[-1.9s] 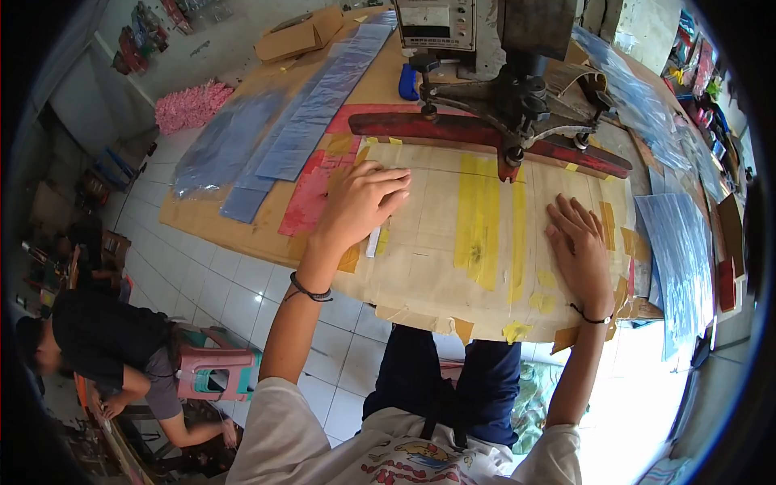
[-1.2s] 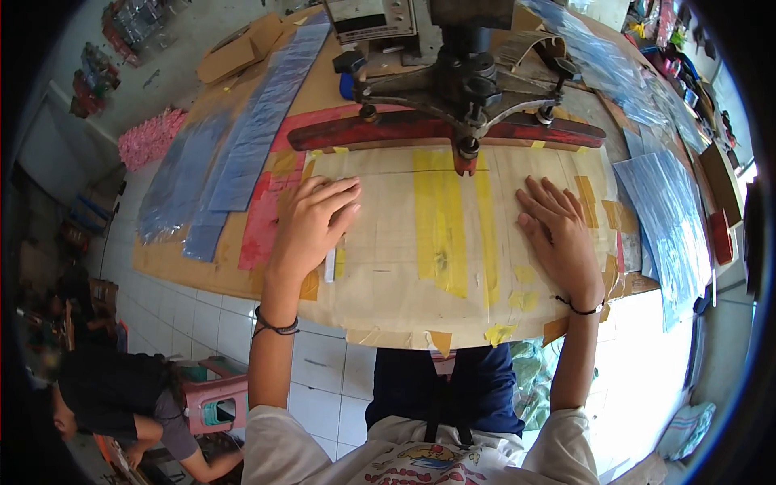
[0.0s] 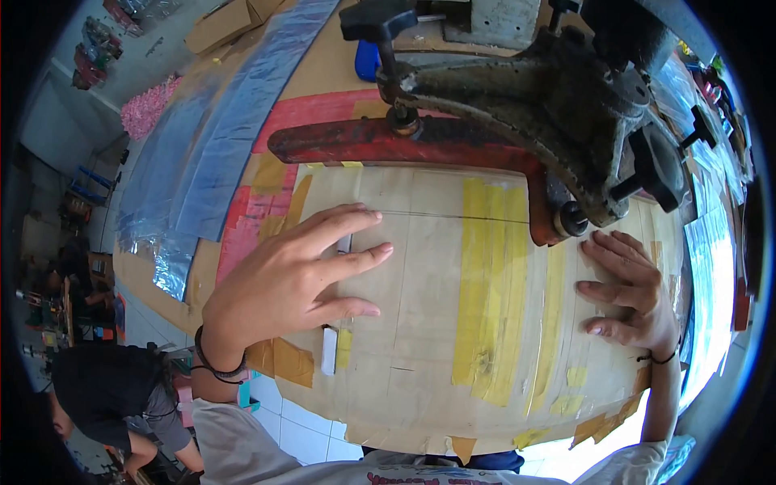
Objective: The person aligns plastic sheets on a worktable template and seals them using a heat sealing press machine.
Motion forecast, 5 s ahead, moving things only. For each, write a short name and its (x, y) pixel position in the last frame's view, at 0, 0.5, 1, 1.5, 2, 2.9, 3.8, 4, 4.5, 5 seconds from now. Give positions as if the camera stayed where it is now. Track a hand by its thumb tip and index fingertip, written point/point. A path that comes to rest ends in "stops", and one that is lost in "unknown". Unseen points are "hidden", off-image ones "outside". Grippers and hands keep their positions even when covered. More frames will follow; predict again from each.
left hand: (373, 314)/(385, 253) (371, 305)/(386, 234) (372, 295)/(388, 227) unknown

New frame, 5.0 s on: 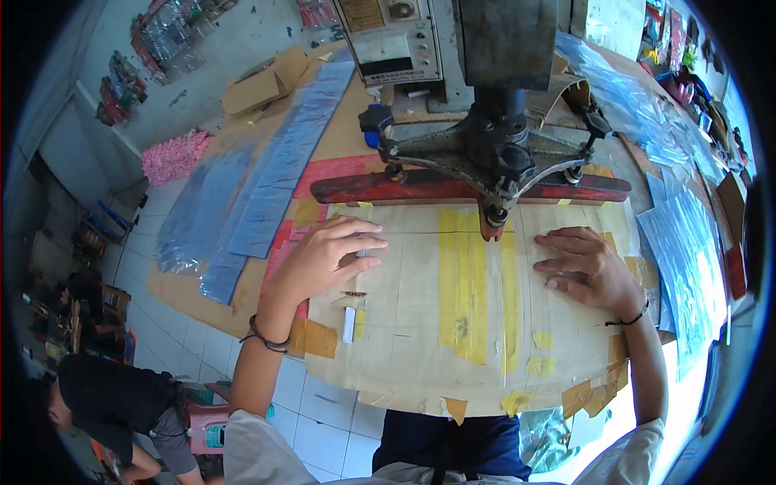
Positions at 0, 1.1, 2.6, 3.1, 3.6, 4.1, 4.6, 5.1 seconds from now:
left hand: (374, 265)/(383, 244) (343, 354)/(340, 329) (453, 363)/(448, 372) (441, 359)/(437, 364) (481, 381)/(484, 379) (472, 380)/(470, 392) (458, 448)/(438, 454) (430, 382)/(431, 361)
right hand: (553, 285)/(545, 266) (608, 355)/(605, 344) (421, 453)/(429, 448) (412, 450)/(422, 442) (424, 446)/(433, 443) (433, 446)/(439, 444) (494, 452)/(498, 452) (529, 386)/(562, 349)

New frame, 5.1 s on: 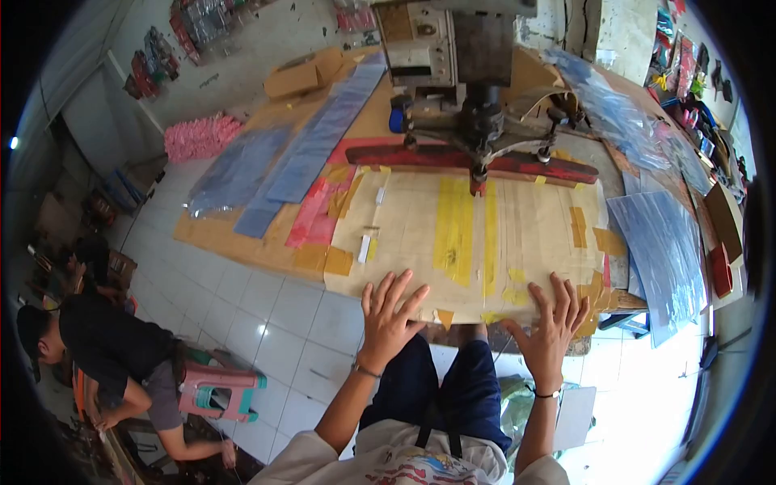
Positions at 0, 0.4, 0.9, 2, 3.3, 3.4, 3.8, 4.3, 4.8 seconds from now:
clear plastic sleeve: (469, 246) (469, 246) (469, 246) (469, 246) (469, 246) (470, 247) (470, 252) (459, 263) (459, 271)
left hand: (423, 317)/(425, 288) (420, 301)/(430, 283) (422, 305)/(429, 282) (423, 306)/(425, 284) (420, 325)/(425, 285) (413, 327)/(419, 284) (401, 321)/(394, 286) (397, 312)/(374, 274) (403, 314)/(399, 290)
right hand: (508, 325)/(534, 286) (510, 318)/(533, 288) (513, 316)/(534, 289) (509, 317)/(533, 292) (458, 307)/(474, 265) (441, 306)/(454, 262) (458, 292)/(452, 270) (486, 268)/(478, 253) (498, 273)/(489, 253)

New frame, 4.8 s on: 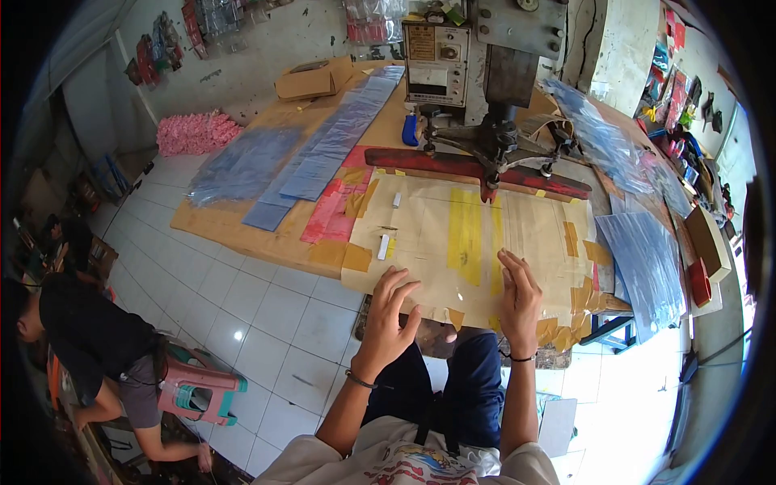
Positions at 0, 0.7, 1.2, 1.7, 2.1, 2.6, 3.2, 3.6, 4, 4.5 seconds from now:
clear plastic sleeve: (467, 273) (469, 300) (466, 363) (459, 371) (401, 366) (238, 180) (244, 168) (244, 167) (249, 163) (253, 160)
left hand: (421, 308)/(419, 285) (417, 311)/(418, 290) (396, 360)/(408, 360) (403, 343)/(410, 329) (348, 378)/(357, 362) (212, 171)/(222, 174) (217, 186)/(203, 182) (222, 172)/(213, 170) (231, 173)/(222, 174) (237, 179)/(230, 176)
right hand: (508, 271)/(501, 253) (497, 345)/(494, 334) (523, 356)/(552, 335) (498, 415)/(500, 410) (469, 383)/(465, 377) (428, 352)/(430, 350) (428, 350)/(431, 347) (438, 353)/(437, 350) (617, 234)/(619, 232) (599, 210)/(601, 209)

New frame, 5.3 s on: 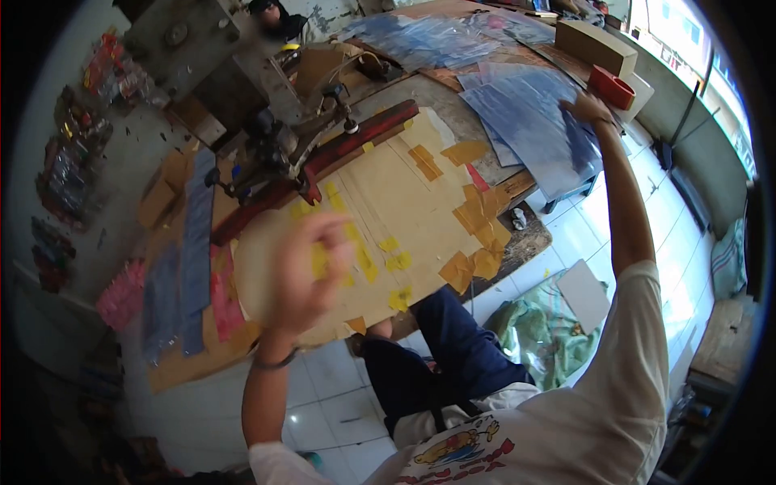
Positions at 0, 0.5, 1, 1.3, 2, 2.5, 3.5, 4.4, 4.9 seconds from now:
stack of bluish plastic sheets: (536, 121) (526, 118) (529, 120) (530, 133) (520, 59) (496, 85) (490, 34) (509, 81) (558, 132)
left hand: (347, 246)/(349, 220) (494, 115)/(470, 122) (482, 100)/(467, 106) (478, 112)/(460, 111) (447, 35)/(427, 9) (454, 95)/(433, 78) (471, 77)/(466, 83) (489, 126)/(477, 129) (508, 127)/(501, 149)
right hand: (558, 103)/(577, 94) (565, 107)/(591, 108) (568, 105)/(589, 116) (571, 106)/(583, 119) (608, 48)/(604, 61) (576, 59)/(560, 73) outside (592, 33)/(590, 40) (594, 70)/(593, 61)

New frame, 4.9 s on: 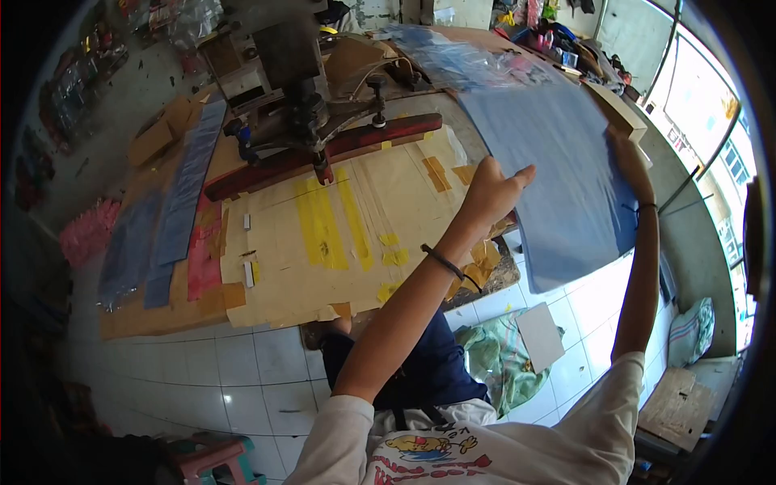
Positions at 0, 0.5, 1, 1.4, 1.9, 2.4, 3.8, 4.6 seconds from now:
stack of bluish plastic sheets: (560, 179) (540, 172) (517, 161) (529, 159) (521, 161) stops
left hand: (526, 163)/(514, 180) (509, 164)/(505, 166) (497, 155)/(473, 154) (505, 152)/(477, 146) (435, 366)/(446, 358) (378, 350)/(386, 348) (384, 356)/(382, 336) (372, 336)/(382, 336)
right hand: (606, 135)/(607, 127) (578, 135)/(581, 135) (544, 156)/(554, 148) (525, 227)/(520, 208) (531, 217)/(524, 201) (520, 219)/(508, 207) (525, 222)/(517, 205) (525, 213)/(519, 211)

